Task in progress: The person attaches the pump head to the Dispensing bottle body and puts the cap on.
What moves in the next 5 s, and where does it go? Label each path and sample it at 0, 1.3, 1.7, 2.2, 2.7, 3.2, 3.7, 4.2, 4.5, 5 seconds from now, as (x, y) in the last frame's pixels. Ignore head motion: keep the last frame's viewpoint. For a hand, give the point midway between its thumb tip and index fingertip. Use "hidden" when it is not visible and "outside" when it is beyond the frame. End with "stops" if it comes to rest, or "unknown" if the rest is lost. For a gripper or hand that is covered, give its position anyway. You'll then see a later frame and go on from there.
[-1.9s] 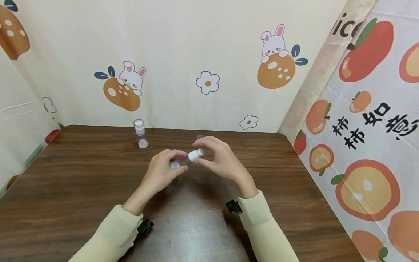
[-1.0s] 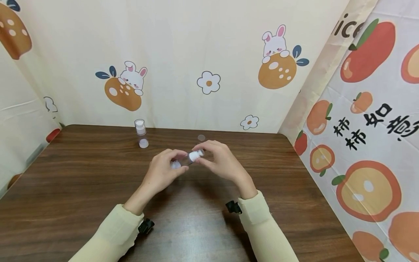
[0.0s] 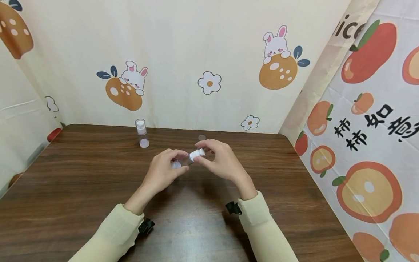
right hand: (194, 154) (194, 157) (194, 158) (194, 158) (194, 158) (194, 158) (194, 158) (204, 145) (207, 138) (206, 135)

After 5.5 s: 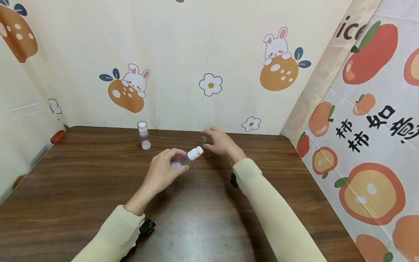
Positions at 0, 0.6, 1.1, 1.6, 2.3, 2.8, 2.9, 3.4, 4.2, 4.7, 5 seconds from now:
clear plastic cap: (204, 141) (204, 141) (206, 140) (209, 138) (210, 136) (208, 139) (207, 140) (204, 144) (200, 148) (196, 151) (196, 151)
right hand: (202, 139) (201, 142) (203, 141) (206, 138) (209, 134) (208, 138) (208, 139) (205, 143) (199, 148) (197, 150) (196, 151)

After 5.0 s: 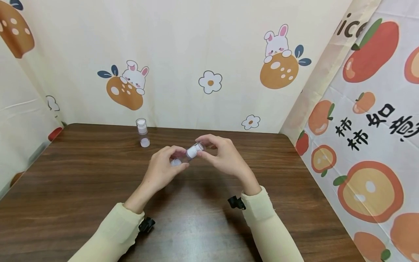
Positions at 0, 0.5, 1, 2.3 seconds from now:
right hand: (196, 149) (197, 151) (197, 151) (206, 147)

